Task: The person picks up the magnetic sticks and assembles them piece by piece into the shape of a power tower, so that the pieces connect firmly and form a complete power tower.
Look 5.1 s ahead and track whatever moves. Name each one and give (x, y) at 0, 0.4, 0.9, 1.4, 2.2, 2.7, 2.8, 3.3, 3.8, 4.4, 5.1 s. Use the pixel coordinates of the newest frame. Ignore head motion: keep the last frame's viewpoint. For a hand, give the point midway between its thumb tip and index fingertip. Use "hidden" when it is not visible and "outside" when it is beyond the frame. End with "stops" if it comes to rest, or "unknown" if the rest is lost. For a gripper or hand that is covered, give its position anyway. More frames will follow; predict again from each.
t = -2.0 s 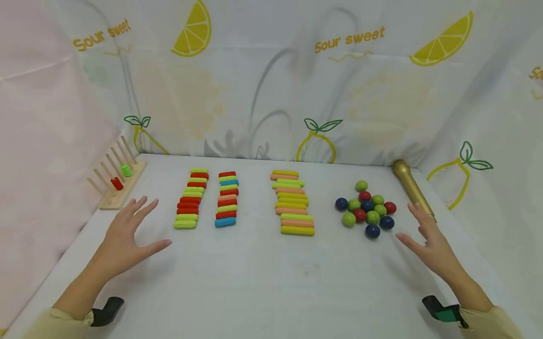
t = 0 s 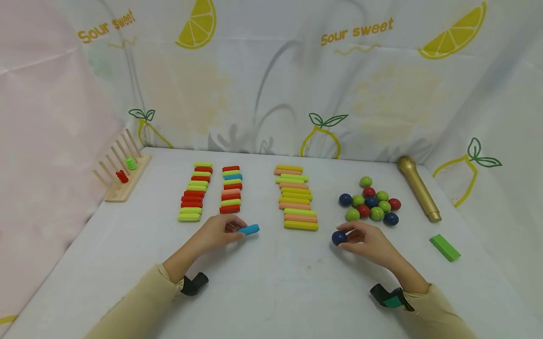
short blue magnetic stick: (249, 230) (267, 237) (278, 243) (276, 248) (262, 248) (262, 252) (260, 257) (273, 243) (279, 244) (286, 240) (285, 240)
dark blue magnetic ball: (339, 238) (314, 239) (298, 242) (288, 243) (273, 249) (261, 232) (256, 235) (254, 237) (260, 244) (268, 234) (267, 234)
green magnetic ball: (352, 216) (352, 216) (352, 216) (352, 216) (349, 217) (341, 223) (335, 226) (305, 240) (296, 243) (303, 245) (302, 246)
left hand: (239, 233) (259, 240) (269, 246) (277, 243) (273, 252) (261, 233) (257, 234) (254, 239) (258, 245) (188, 220) (194, 226)
right hand: (335, 239) (309, 240) (293, 243) (288, 243) (348, 217) (338, 224) (333, 227) (301, 241) (291, 246) (296, 247) (299, 247)

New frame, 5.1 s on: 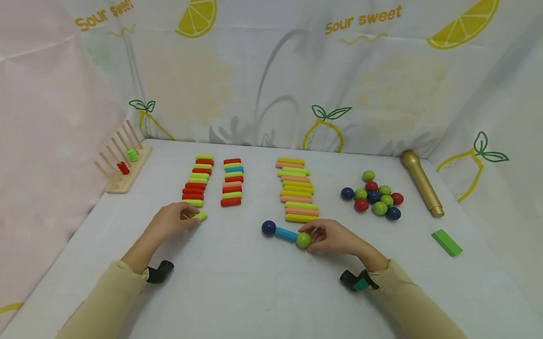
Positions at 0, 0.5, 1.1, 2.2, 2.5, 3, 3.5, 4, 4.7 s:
short lime magnetic stick: (199, 217) (281, 255) (291, 255) (289, 259) (292, 259) (288, 259) (289, 251) (292, 248) (293, 248)
dark blue magnetic ball: (347, 194) (347, 194) (347, 194) (291, 249) (278, 264) (274, 259) stops
left hand: (195, 220) (276, 254) (284, 249) (268, 227) (268, 227) (268, 226) (258, 252) (195, 208) (194, 212)
right hand: (300, 242) (300, 241) (306, 235) (287, 248) (275, 269) (275, 259) (277, 255) (298, 243) (299, 242)

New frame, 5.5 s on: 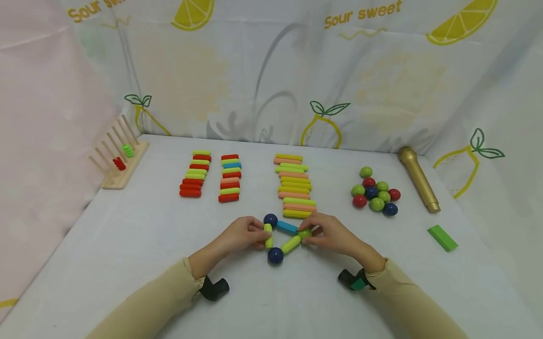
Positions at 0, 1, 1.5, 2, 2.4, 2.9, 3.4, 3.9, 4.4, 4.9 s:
short blue magnetic stick: (287, 227) (286, 227) (283, 226) (280, 229) (281, 229) (281, 230) (274, 235) (272, 232) stops
dark blue magnetic ball: (270, 220) (268, 222) (264, 227) (261, 230) (262, 230) (263, 234) (263, 254) (263, 252) (256, 250) (256, 250)
green magnetic ball: (305, 234) (303, 235) (301, 226) (298, 227) (298, 227) (298, 227) (281, 220) stops
short lime magnetic stick: (291, 245) (290, 245) (293, 242) (291, 243) (292, 244) (293, 244) (291, 236) (289, 232) stops
dark blue magnetic ball: (275, 255) (276, 257) (284, 259) (284, 261) (283, 262) (287, 264) (302, 251) (301, 247) (295, 251) (295, 250)
short lime magnetic stick: (268, 235) (272, 239) (274, 242) (271, 246) (271, 246) (274, 248) (284, 251) (283, 249) (276, 250) (275, 249)
short red magnetic stick: (228, 198) (228, 198) (228, 198) (231, 197) (247, 204) (265, 221) (263, 237) (264, 241) (257, 239) (257, 238)
short lime magnetic stick: (229, 191) (229, 191) (229, 191) (229, 191) (229, 191) (229, 191) (229, 191) (229, 191) (233, 194) (269, 201)
left hand: (264, 234) (268, 225) (229, 203) (227, 200) (242, 206) (262, 225) (260, 244) (251, 225) (229, 197) (265, 201)
right hand: (297, 238) (295, 236) (297, 229) (294, 230) (295, 231) (299, 236) (287, 248) (288, 244) (289, 254) (290, 253)

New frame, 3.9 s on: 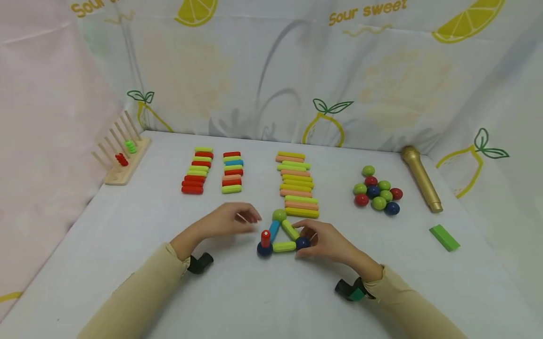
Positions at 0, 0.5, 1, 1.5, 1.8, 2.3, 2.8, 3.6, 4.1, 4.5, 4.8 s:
short blue magnetic stick: (274, 230) (270, 230) (270, 230) (270, 230) (276, 249) (278, 243) (278, 253) (276, 252) (275, 252) (278, 250) (281, 249)
dark blue magnetic ball: (265, 250) (258, 248) (257, 248) (260, 249) (293, 260) (296, 246) (297, 253) (294, 253) (295, 253) (297, 251) (300, 249)
green magnetic ball: (279, 216) (279, 217) (279, 217) (277, 215) (260, 240) (258, 244) (258, 256) (255, 254) (256, 254) (259, 251) (261, 250)
short lime magnetic stick: (290, 230) (286, 232) (286, 232) (286, 229) (276, 230) (269, 227) (267, 236) (266, 235) (265, 235) (269, 233) (272, 231)
dark blue magnetic ball: (303, 245) (296, 249) (296, 248) (298, 244) (291, 221) (278, 214) (275, 221) (273, 220) (273, 220) (277, 219) (279, 218)
short lime magnetic stick: (284, 247) (277, 248) (277, 248) (279, 246) (292, 237) (286, 228) (285, 235) (283, 235) (283, 234) (286, 233) (289, 232)
short red magnetic stick: (266, 239) (258, 236) (258, 236) (260, 239) (295, 252) (299, 238) (301, 246) (297, 245) (297, 246) (300, 244) (303, 242)
short lime magnetic stick: (232, 189) (234, 191) (271, 200) (277, 205) (258, 232) (257, 236) (257, 249) (254, 247) (254, 246) (259, 243) (262, 241)
short red magnetic stick: (232, 183) (232, 183) (232, 183) (232, 183) (232, 183) (232, 183) (233, 190) (276, 209) (276, 210) (280, 208) (282, 207)
left hand: (252, 223) (231, 195) (267, 199) (273, 213) (258, 236) (237, 191) (233, 192) (274, 211) (247, 246) (254, 248) (258, 245)
right hand: (289, 242) (290, 252) (291, 251) (296, 245) (294, 229) (293, 249) (294, 254) stops

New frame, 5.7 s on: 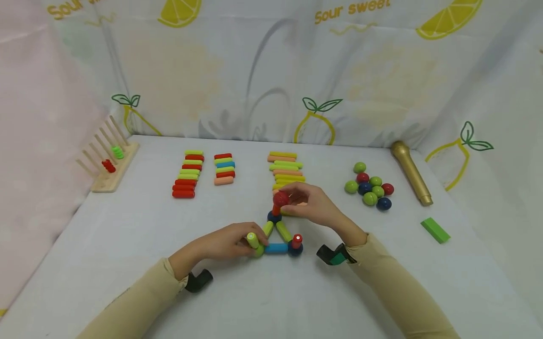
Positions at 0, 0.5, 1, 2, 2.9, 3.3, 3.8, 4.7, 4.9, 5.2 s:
green magnetic ball: (351, 187) (351, 187) (345, 192) (302, 235) hidden hidden (303, 237) (300, 230) stops
green magnetic ball: (370, 199) (370, 199) hidden hidden (268, 229) (262, 230) stops
right hand: (276, 201) (315, 189) (340, 191) unknown

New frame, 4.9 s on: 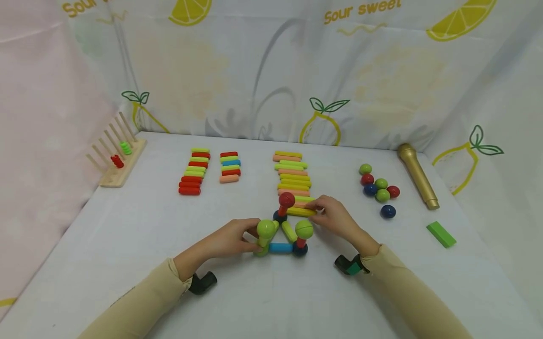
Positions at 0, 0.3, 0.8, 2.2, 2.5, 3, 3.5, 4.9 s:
long yellow magnetic stick: (302, 212) (302, 216) (320, 193) (283, 234) stops
left hand: (260, 243) (261, 243) (262, 242) (261, 241) (262, 242) (270, 239) (276, 234) (266, 241)
right hand: (303, 214) (302, 220) (312, 206) (283, 244) (283, 244) (285, 244) (284, 243) (297, 247)

